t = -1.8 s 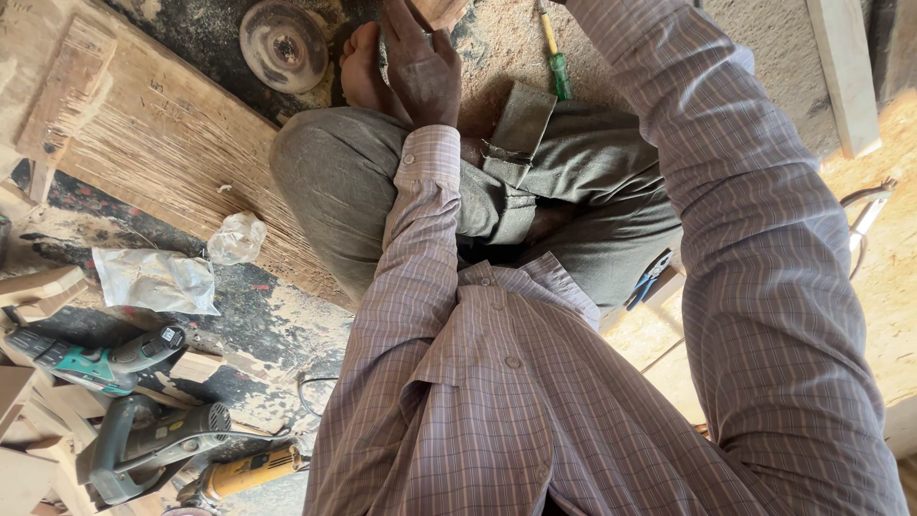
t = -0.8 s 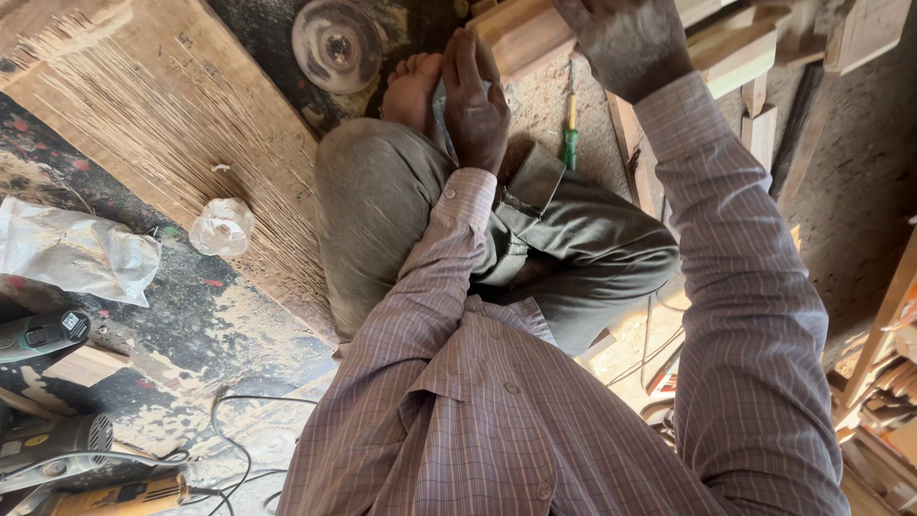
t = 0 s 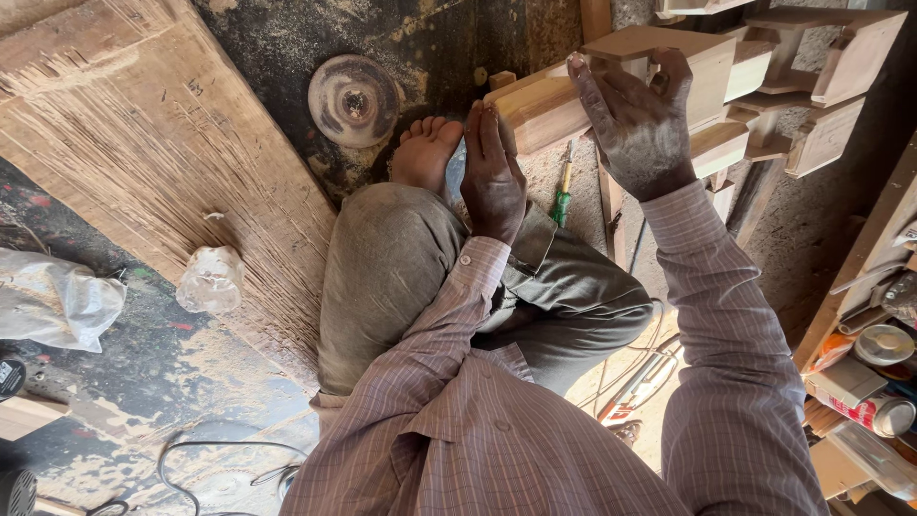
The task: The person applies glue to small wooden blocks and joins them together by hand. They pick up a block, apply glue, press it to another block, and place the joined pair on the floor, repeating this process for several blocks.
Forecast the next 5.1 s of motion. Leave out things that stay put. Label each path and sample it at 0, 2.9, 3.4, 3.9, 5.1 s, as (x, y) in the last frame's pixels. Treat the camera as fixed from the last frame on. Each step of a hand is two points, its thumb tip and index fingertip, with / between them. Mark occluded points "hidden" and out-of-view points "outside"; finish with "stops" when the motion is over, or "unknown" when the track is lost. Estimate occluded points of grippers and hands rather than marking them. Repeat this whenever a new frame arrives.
notched wooden assembly with two blocks: (616, 86) hidden hidden (740, 206) (750, 218)
left hand: (504, 134)/(488, 105) (422, 136)/(405, 101) (422, 130)/(405, 97) (440, 129)/(416, 97) (299, 252)/(266, 216)

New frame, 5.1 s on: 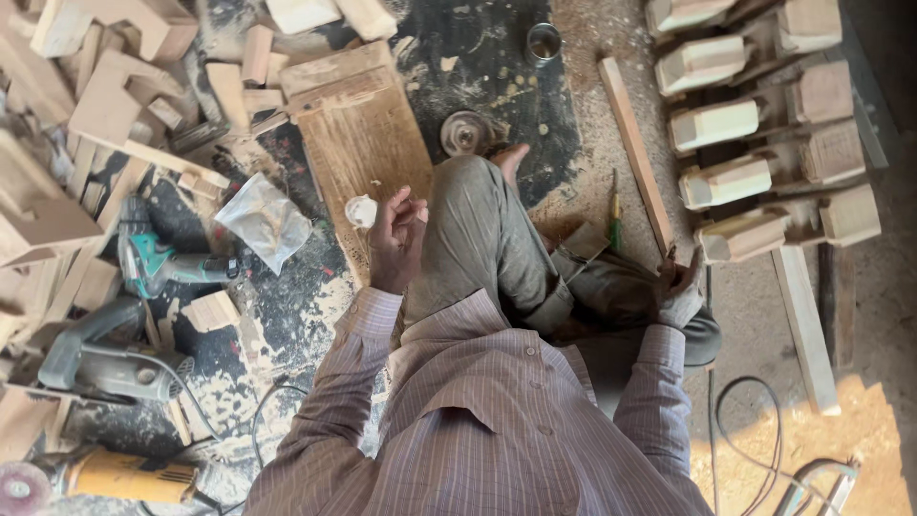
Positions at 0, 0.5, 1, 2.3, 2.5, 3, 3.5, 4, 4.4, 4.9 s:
notched wooden assembly with flat arm: (136, 115) (136, 115) (148, 153) (199, 176) (207, 195) (215, 219) (203, 213) (193, 215) (248, 156) (337, 123)
left hand: (418, 215)/(406, 191) (293, 174)/(253, 163) (222, 153)/(185, 174) (186, 211)/(225, 191) (221, 240)/(247, 215) (239, 260)/(250, 262) (189, 278)/(218, 238) (181, 288)/(217, 246) (220, 236)/(263, 198) (298, 201)/(340, 175)
right hand: (668, 256)/(707, 240) (679, 243)/(713, 231) (675, 241)/(715, 232) (672, 243)/(707, 229) (671, 243)/(706, 231) (672, 241)/(701, 231) (670, 243)/(702, 231) (670, 262)/(697, 249) (659, 266)/(684, 253) (669, 256)/(692, 243)

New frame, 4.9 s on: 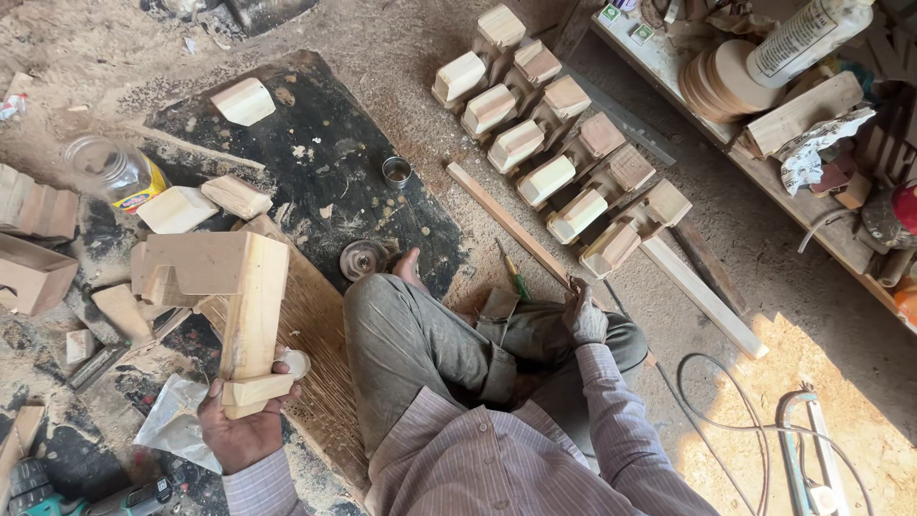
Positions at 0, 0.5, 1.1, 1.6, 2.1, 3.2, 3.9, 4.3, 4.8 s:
notched wooden assembly with flat arm: (229, 298) (289, 276) (431, 281) (513, 322) (536, 346) (437, 261) (417, 257) (411, 250) (433, 245)
left hand: (211, 383)/(249, 343) (281, 375)/(302, 340) (403, 370)/(400, 329) (491, 408)/(472, 339) (487, 418)/(479, 342) (453, 342)/(431, 298) (442, 333)/(418, 296) (441, 328)/(418, 294) (456, 318)/(432, 289)
right hand: (566, 290)/(577, 273) (565, 294)/(574, 277) (532, 296)/(545, 267) (552, 319)/(540, 295) (570, 334)/(543, 315) outside outside outside outside

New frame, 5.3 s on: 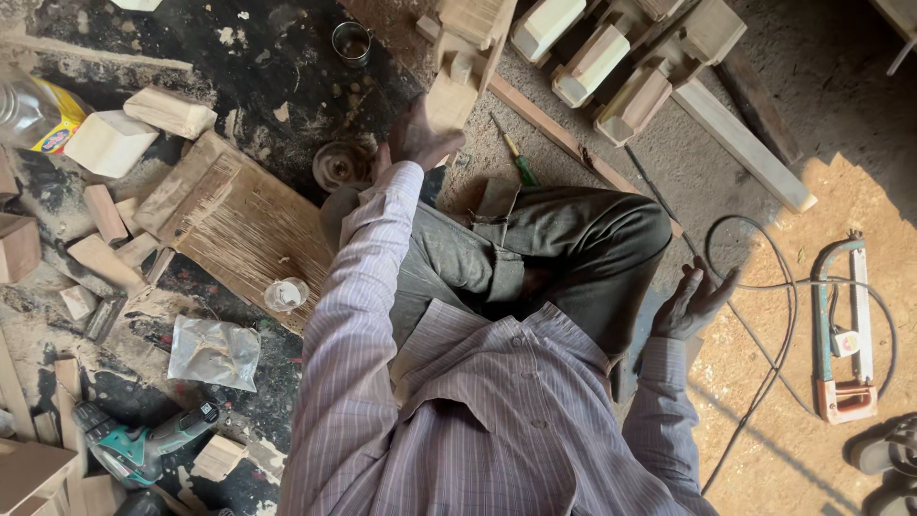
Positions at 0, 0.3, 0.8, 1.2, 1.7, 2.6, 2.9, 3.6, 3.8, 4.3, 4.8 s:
notched wooden assembly with flat arm: (466, 50) (469, 52) (462, 48) (463, 54) (460, 54) (439, 50) stops
chamfered wooden block: (169, 112) (169, 112) (169, 112) (169, 112) (169, 112) (169, 112) (169, 112) (169, 112) (169, 112) (169, 112) (157, 96)
left hand: (460, 135)/(422, 88) (458, 125)/(427, 69) (439, 117)/(420, 63) (437, 118)/(420, 68) (438, 117)/(416, 56) (452, 154)/(476, 123) (416, 225)/(404, 190) (256, 294)/(249, 311) (237, 262)/(240, 276) (211, 136)/(192, 140) (212, 86)/(152, 114)
right hand: (698, 274)/(741, 270) (680, 258)/(727, 248) (656, 230)/(700, 214) (576, 193)/(604, 166) (538, 195)/(560, 163) (611, 161)/(533, 139) (605, 163)/(519, 148) (547, 159)/(469, 176) (543, 156)/(469, 177) (534, 148)/(471, 171) (548, 152)/(481, 165)

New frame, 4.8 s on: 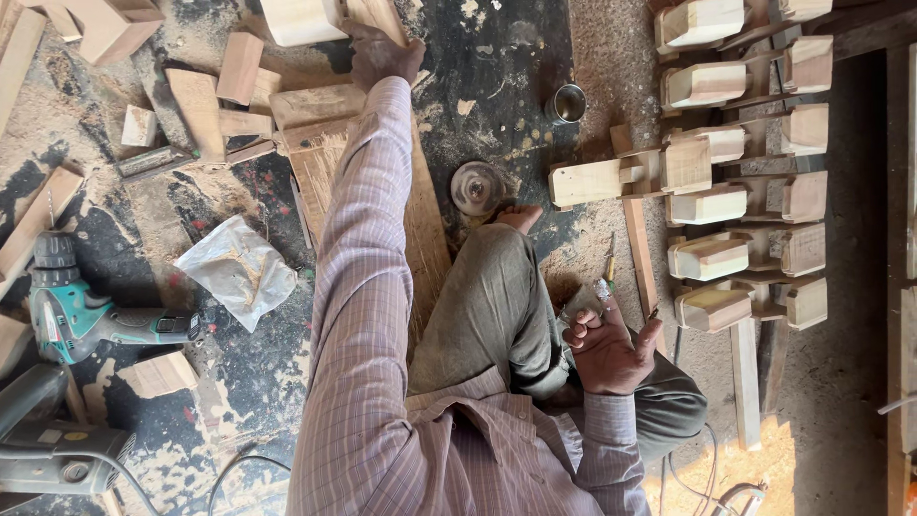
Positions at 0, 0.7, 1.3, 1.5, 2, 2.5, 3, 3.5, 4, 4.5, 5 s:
chamfered wooden block: (375, 17) (448, 206) (400, 286) (385, 295) (372, 300) (333, 337) (243, 358) stops
left hand: (413, 37)/(340, 15) (434, 244)/(432, 163) (379, 312)/(371, 296) (360, 322)/(347, 314) (283, 314)/(280, 318) (297, 311)/(347, 270) (187, 372)/(266, 304) (200, 384)/(278, 310) (198, 379)/(277, 309) (198, 385)/(278, 305) (172, 388)/(264, 304)
right hand: (665, 324)/(601, 290) (504, 244)/(556, 179) (429, 273)/(502, 199) (407, 287)/(487, 213) (403, 287)/(459, 209) (369, 320)/(418, 239) (388, 276)/(395, 238) (374, 284)/(378, 246) (382, 275)/(384, 254) (388, 282)/(389, 244) (376, 287)/(373, 263)

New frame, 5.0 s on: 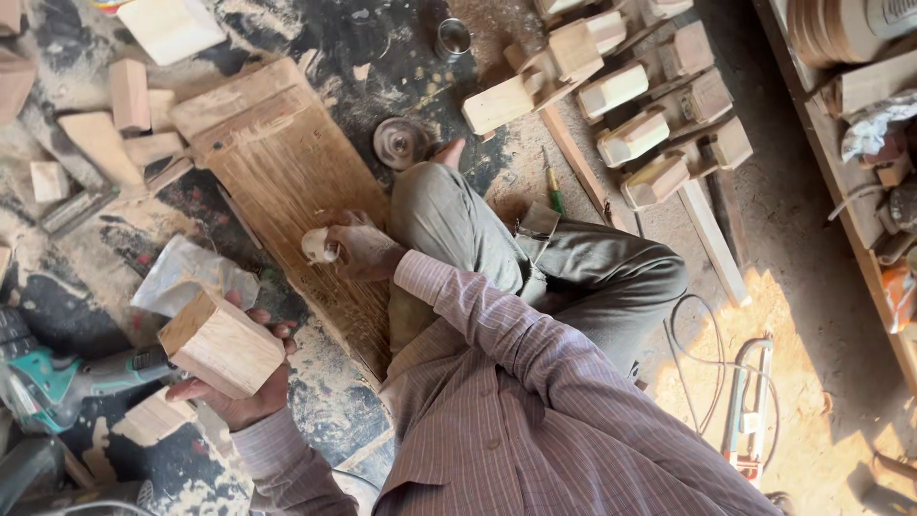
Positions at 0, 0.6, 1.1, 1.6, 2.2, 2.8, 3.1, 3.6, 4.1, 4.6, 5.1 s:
chamfered wooden block: (222, 344) (318, 265) (347, 260) (370, 252) (382, 252) (379, 249) (374, 252) (346, 257) (258, 299) (229, 305) (231, 310)
left hand: (168, 404)/(234, 307) (258, 296)/(292, 217) (286, 278)/(326, 206) (314, 260)/(350, 204) (332, 259)/(363, 199) (328, 252)/(362, 199) (324, 260)/(355, 206) (295, 278)/(322, 214) (173, 324)/(231, 242) (144, 324)/(199, 242) (148, 335)/(207, 244)
right hand: (343, 267)/(331, 246) (417, 334)/(366, 266) (421, 344)/(362, 273) (431, 349)/(372, 302) (437, 347)/(394, 300) (435, 326)/(405, 288) (431, 326)/(412, 286) (435, 351)/(403, 308) (394, 290)/(385, 218) (369, 290)/(351, 215) (376, 276)/(363, 209)

